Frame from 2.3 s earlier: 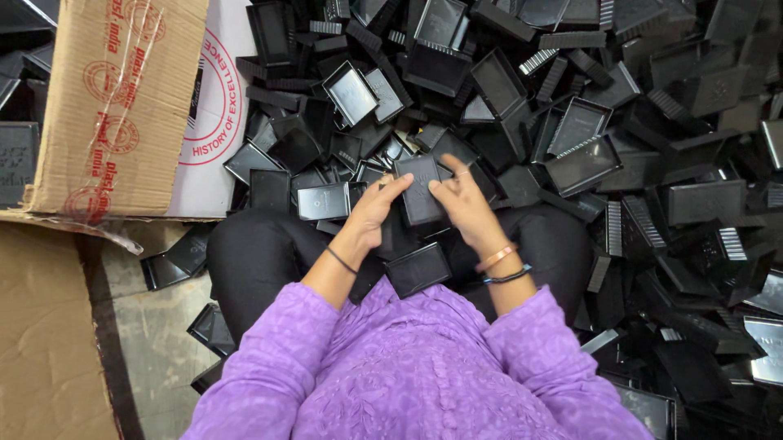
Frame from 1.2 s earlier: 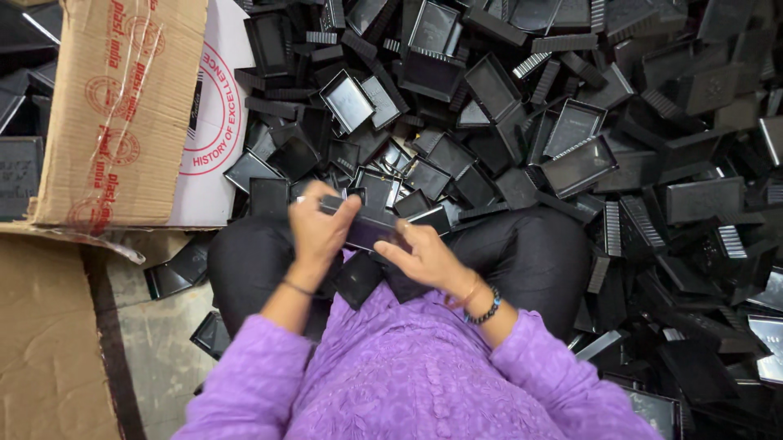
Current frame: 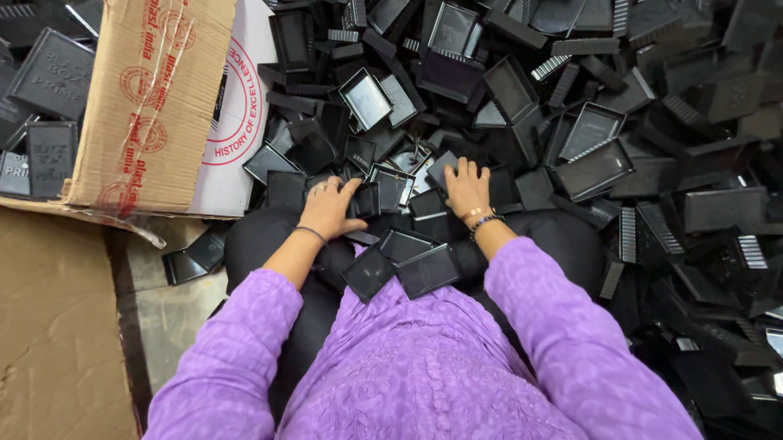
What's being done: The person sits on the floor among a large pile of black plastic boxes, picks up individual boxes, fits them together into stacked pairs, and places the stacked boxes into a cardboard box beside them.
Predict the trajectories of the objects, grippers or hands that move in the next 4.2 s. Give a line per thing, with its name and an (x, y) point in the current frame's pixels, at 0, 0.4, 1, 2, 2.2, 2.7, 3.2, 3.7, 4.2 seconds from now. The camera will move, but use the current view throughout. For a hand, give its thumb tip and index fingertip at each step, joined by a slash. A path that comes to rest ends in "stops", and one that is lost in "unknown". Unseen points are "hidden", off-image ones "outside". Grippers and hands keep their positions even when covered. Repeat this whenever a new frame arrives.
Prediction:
cardboard box with red-printed tape: (141, 110) (141, 110) (141, 110) (141, 110) (141, 110) (141, 110) (175, 105) (159, 130) (136, 112)
black plastic box half: (352, 199) (327, 180) (374, 207) hidden hidden hidden hidden hidden hidden
black plastic box lid: (445, 171) (423, 166) (385, 205) hidden hidden hidden hidden hidden hidden
black plastic box tray: (428, 271) (428, 271) (428, 271) (428, 271) (428, 271) (428, 271) (428, 271) (428, 271) (400, 227)
black plastic box half: (368, 274) (368, 274) (368, 274) (368, 274) (368, 274) (368, 274) (368, 274) (368, 274) (394, 257)
left hand: (361, 228)/(356, 179) (306, 146)/(332, 142) (339, 167)/(377, 175) unknown
right hand: (448, 200)/(446, 165) (427, 182)/(440, 154) (382, 244)/(388, 206) (463, 213)/(467, 205) (476, 227)/(479, 217) (452, 223)/(454, 217) (287, 181)/(292, 201) (418, 234)/(419, 218) (411, 232)/(407, 200)

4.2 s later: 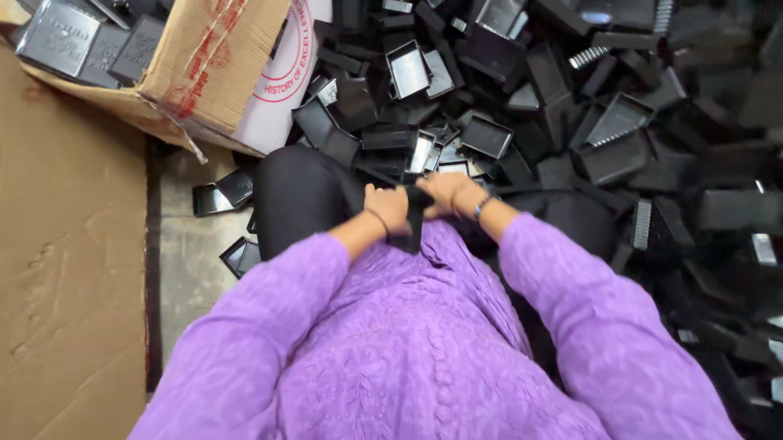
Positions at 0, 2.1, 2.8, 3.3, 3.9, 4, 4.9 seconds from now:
left hand: (410, 226)/(397, 193) (345, 147)/(347, 145) (338, 194)/(325, 166) (247, 194)/(242, 187) (297, 190)/(295, 183) (284, 193)/(283, 186) (299, 310)/(223, 296)
right hand: (422, 217)/(422, 187) (542, 195)/(548, 190) (514, 189)/(529, 174) (383, 208)/(394, 205) (389, 229)/(388, 210) (390, 228)/(387, 207) (440, 150)/(478, 105)

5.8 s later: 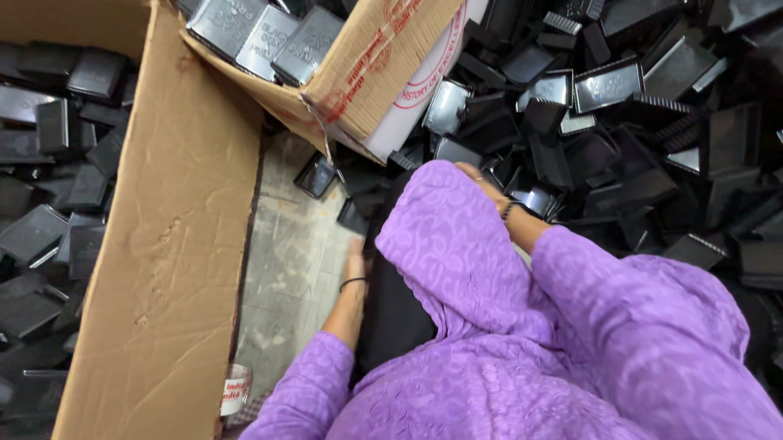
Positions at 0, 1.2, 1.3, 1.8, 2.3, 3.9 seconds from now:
left hand: (364, 225)/(359, 225) (570, 205)/(572, 177) (397, 182)/(385, 174) (348, 210)/(328, 204) unknown
right hand: (446, 200)/(433, 174) (660, 121)/(678, 115) (641, 151)/(661, 143) (523, 208)/(530, 192) (495, 210)/(498, 194) (584, 126)/(596, 118)

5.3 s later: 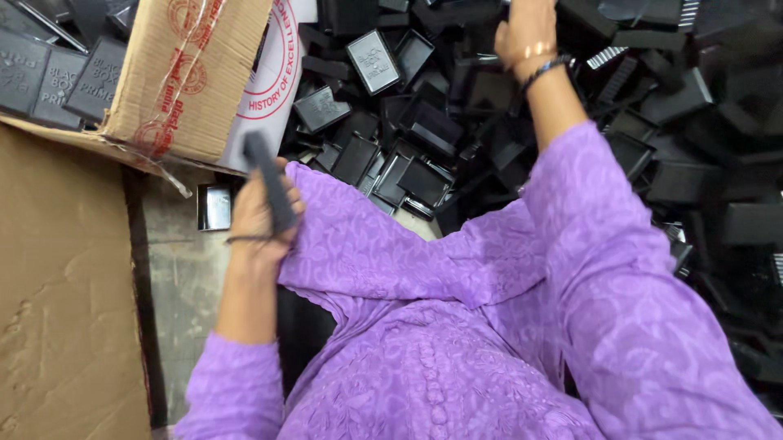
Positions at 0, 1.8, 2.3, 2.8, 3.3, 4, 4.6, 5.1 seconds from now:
black plastic box: (269, 183) (362, 138) hidden hidden hidden hidden hidden hidden
black plastic box half: hidden hidden hidden (410, 151) (400, 199) (391, 172) (400, 166) (396, 160)
black plastic box lid: hidden hidden (393, 185) (430, 150) (434, 164) (400, 167) (406, 160) (407, 158)
left hand: (255, 166)/(278, 163) (362, 119)/(343, 93) (282, 11)/outside (421, 166)/(397, 105) (418, 146)/(428, 155) (360, 121)/(397, 126) (393, 126)/(396, 140) (374, 121)/(408, 133)

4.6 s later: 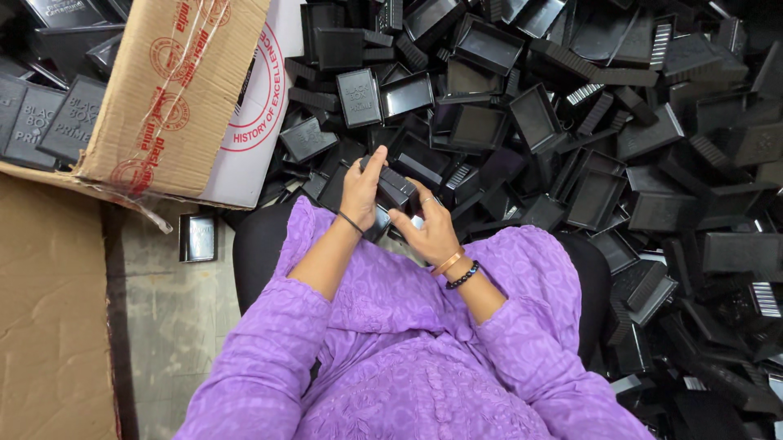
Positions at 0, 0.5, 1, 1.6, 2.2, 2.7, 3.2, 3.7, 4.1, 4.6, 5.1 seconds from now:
black plastic box half: (387, 189) (382, 183) (392, 175) (404, 181) (277, 111) (97, 10) (97, 10) (97, 10) (97, 10) (97, 10) hidden
black plastic box lid: (393, 183) (393, 182) (398, 173) (407, 177) (279, 106) (97, 3) (97, 3) (97, 3) (97, 3) (97, 3) hidden
black plastic box half: hidden hidden hidden hidden hidden (392, 190) (379, 186) (394, 208) (393, 179) (396, 182) (223, 85)
black plastic box lid: hidden hidden hidden hidden (416, 169) (432, 164) (464, 133) (416, 159) (403, 178) (401, 177) (225, 80)
left hand: (379, 150)/(382, 164) (360, 146)/(394, 157) (366, 148)/(393, 142) (381, 144)/(383, 151) outside (406, 170)/(384, 168) (381, 152)/(368, 142) (403, 155)/(405, 162) (359, 145)/(399, 151) (366, 142)/(381, 162) outside
right hand: (394, 215)/(408, 181) (385, 219)/(405, 185) (395, 203)/(406, 173) (401, 209)/(408, 192) (419, 185)/(427, 168) (414, 190)/(421, 170) (451, 132)/(481, 128) (417, 188)/(448, 151) (396, 197)/(407, 170) (393, 210)/(404, 189) (420, 190)/(430, 176)

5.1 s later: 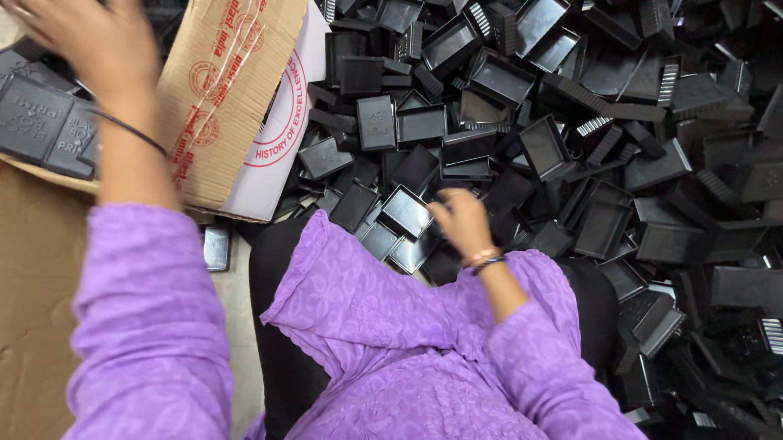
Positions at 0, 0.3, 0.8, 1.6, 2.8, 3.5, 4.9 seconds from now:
black plastic box half: (252, 104) (133, 30) hidden hidden hidden hidden hidden
black plastic box lid: (254, 100) (133, 25) hidden hidden hidden hidden hidden
black plastic box half: hidden hidden (357, 194) (393, 223) (15, 61) (55, 130) (55, 130)
black plastic box lid: hidden hidden (410, 164) (418, 185) (15, 56) (55, 126) (55, 126)
left hand: outside (392, 168)/(342, 156) (346, 157)/(337, 156) (392, 169)/(407, 180) (100, 55)/(60, 52) (372, 178)/(374, 190) (400, 186)/(393, 160)
right hand: (430, 210)/(440, 197) (403, 223)/(410, 219) (378, 173)/(393, 165) (409, 207)/(434, 180) (436, 199)/(448, 183) (389, 201)/(396, 182) (400, 226)/(411, 187)

